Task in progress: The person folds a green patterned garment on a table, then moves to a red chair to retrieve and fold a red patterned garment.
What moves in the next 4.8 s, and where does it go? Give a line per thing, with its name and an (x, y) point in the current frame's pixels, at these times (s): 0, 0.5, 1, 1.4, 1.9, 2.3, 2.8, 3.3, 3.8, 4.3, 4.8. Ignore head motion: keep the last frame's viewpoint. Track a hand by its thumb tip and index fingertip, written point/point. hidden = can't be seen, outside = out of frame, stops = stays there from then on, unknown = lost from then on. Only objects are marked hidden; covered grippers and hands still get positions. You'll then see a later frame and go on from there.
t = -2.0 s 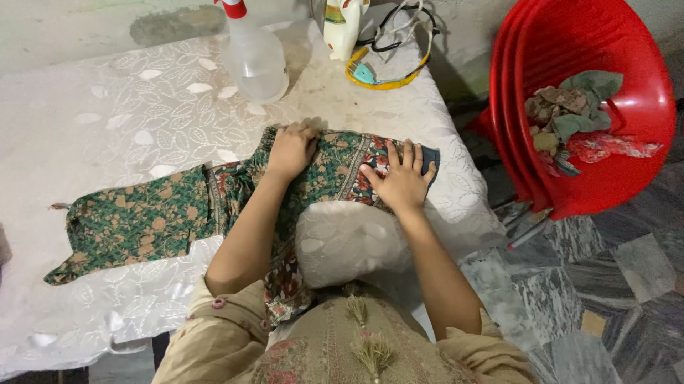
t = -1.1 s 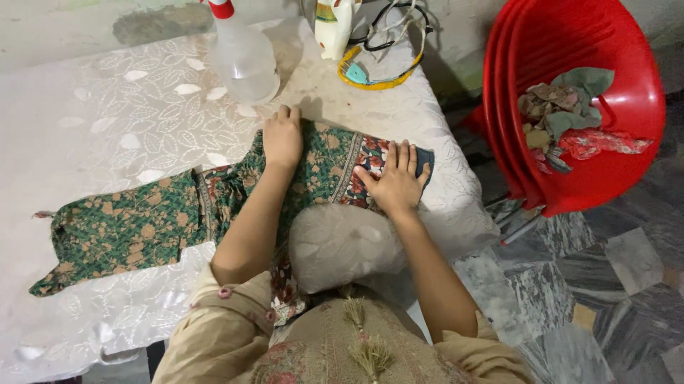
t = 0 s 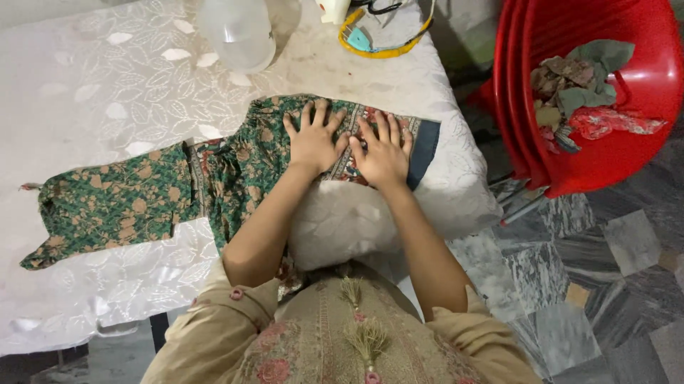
green floral trousers with red and blue cuffs: (280, 155) (287, 137) (294, 133) (328, 139) (340, 137) (331, 141) (329, 129) (335, 132) (330, 138) (333, 138) (335, 146)
left hand: (347, 137)/(342, 110) (323, 122)/(295, 93) (307, 158)/(294, 131) (292, 227)/(288, 208) (327, 236)/(329, 235) (303, 242)/(313, 236) (297, 250)/(290, 239) (302, 253)/(303, 242) (337, 242)/(335, 216) (320, 227)/(327, 224) (327, 237)/(328, 230)
right hand: (352, 141)/(360, 118) (374, 139)/(412, 116) (422, 163)/(452, 149) (420, 212)/(428, 195) (358, 244)/(367, 233) (351, 246)/(372, 213) (342, 238)/(345, 212) (345, 227)/(354, 214) (336, 242)/(342, 232) (341, 241)/(347, 223) (339, 226)/(339, 211)

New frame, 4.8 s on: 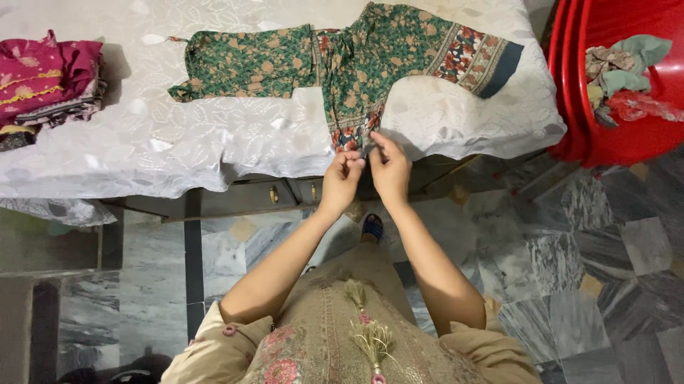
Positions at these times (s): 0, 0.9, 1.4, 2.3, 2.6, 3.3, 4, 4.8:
green floral trousers with red and blue cuffs: (374, 66) (370, 60) (367, 62) (359, 66) (363, 66) (371, 69) (367, 60) (354, 58)
left hand: (360, 162)/(360, 156) (350, 155)/(338, 162) (340, 146)/(332, 149) (322, 135)/(319, 141) (306, 130)/(302, 136) (336, 156)/(322, 148) (308, 120)/(308, 117) (300, 110)/(300, 114)
right hand: (374, 148)/(375, 132) (400, 154)/(400, 143) (399, 156)/(399, 145) (398, 157)/(397, 147) (397, 165)/(395, 156) (409, 160)/(414, 156) (388, 109)/(391, 104) (366, 93)/(374, 95)

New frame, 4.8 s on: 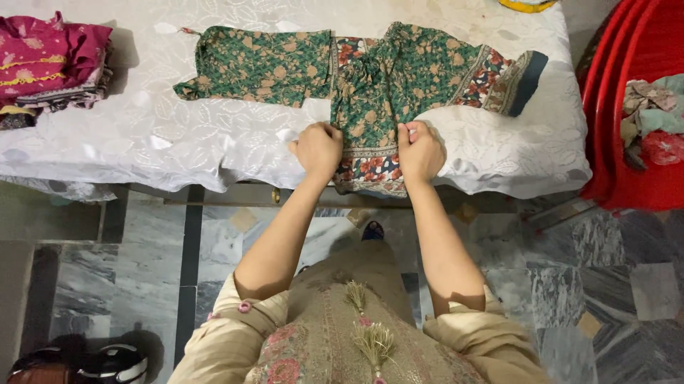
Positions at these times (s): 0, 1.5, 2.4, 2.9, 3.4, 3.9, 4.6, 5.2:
green floral trousers with red and blue cuffs: (395, 91) (392, 117) (376, 138) (408, 123) (409, 115) (384, 144) (393, 153) (392, 136)
left hand: (332, 130)/(331, 135) (326, 131)/(314, 133) (309, 122)/(299, 118) (343, 144)/(331, 131) (361, 135)/(371, 117) (359, 113)/(350, 110) (360, 119)/(353, 110) (366, 104)/(354, 92)
right hand: (401, 126)/(408, 130) (375, 152)/(386, 138) (382, 163)/(401, 142) (398, 177)/(406, 171) (390, 191)/(394, 184) (473, 174)/(457, 176) (471, 174)/(480, 172) (470, 165)/(482, 162)

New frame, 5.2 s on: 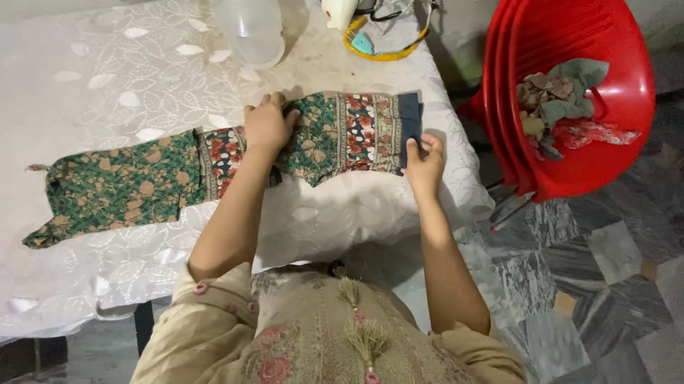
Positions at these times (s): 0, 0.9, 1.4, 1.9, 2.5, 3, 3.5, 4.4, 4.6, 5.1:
green floral trousers with red and blue cuffs: (329, 135) (334, 131) (338, 131) (338, 128) (336, 129) (332, 129) (332, 131) (345, 179) (355, 159) (348, 176)
left hand: (295, 111)/(281, 102) (321, 188)/(319, 171) (319, 184)/(321, 173) (319, 183)/(324, 174) (318, 184)/(320, 177) (317, 181)/(316, 174) (319, 155)/(318, 139) (296, 173)/(277, 153) (262, 155)/(254, 145) (252, 131)/(247, 137)
right hand: (409, 145)/(420, 140) (406, 174)/(402, 158) (408, 179)/(422, 157) (403, 170)/(430, 155) (414, 163)/(417, 163) (402, 178)/(403, 165) (401, 171)/(400, 162) (454, 132)/(456, 111) (469, 127)/(470, 125) (461, 137)/(459, 141)

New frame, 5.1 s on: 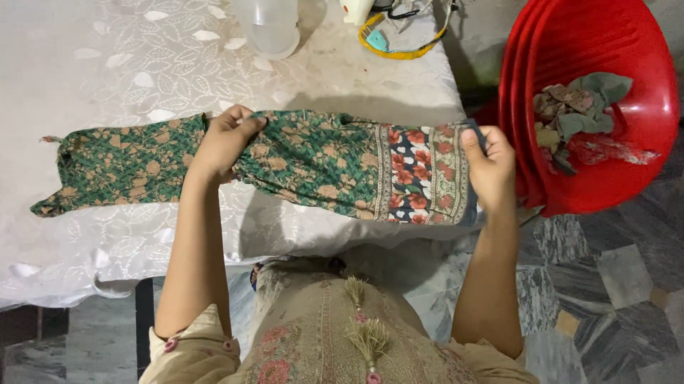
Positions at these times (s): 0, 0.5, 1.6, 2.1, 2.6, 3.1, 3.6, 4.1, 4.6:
green floral trousers with red and blue cuffs: (353, 167) (350, 150) (358, 142) (360, 140) (356, 142) (358, 144) (363, 145) (363, 156) (364, 159)
left hand: (262, 119)/(257, 125) (326, 156)/(328, 151) (367, 194)/(370, 182) (364, 201)/(368, 190) (394, 216)/(401, 192) (393, 219)/(399, 199) (390, 218)/(394, 194) (328, 167)/(327, 156) (306, 145)/(298, 132)
right hand: (466, 134)/(464, 139) (432, 145)/(451, 125) (447, 161)/(458, 142) (452, 172)/(455, 152) (398, 154)/(401, 137) (393, 149)/(405, 128) (412, 145)/(433, 128) (333, 161)/(328, 148) (327, 142)/(333, 125)

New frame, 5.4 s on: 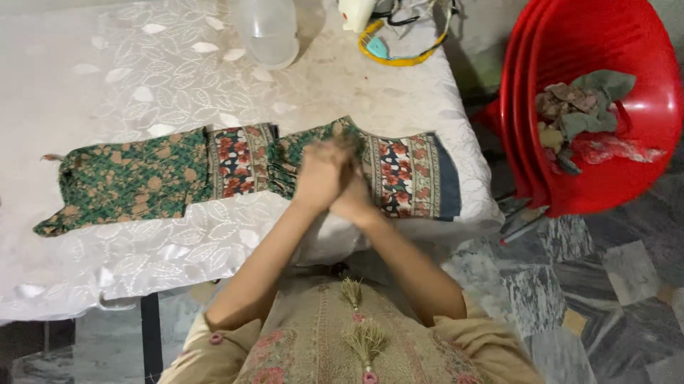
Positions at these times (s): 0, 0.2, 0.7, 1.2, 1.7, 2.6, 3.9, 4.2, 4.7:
green floral trousers with red and blue cuffs: (361, 169) (361, 167) (364, 166) (354, 172) (351, 173) (356, 169) (383, 164) (392, 169) (391, 179)
left hand: (343, 165)/(350, 148) (365, 167)/(358, 151) (379, 193)/(354, 137) (416, 208)/(396, 153) (425, 218)/(411, 162) (429, 220)/(412, 163) (387, 196)/(358, 150) (353, 182)/(336, 153) (312, 168)/(299, 153)
right hand: (321, 181)/(324, 150) (335, 195)/(332, 176) (399, 162)/(417, 138) (429, 148)/(435, 142) (411, 138)/(423, 145) (425, 123)/(447, 127) (426, 183)/(464, 161) (437, 182)/(471, 162) (380, 142)/(386, 113)

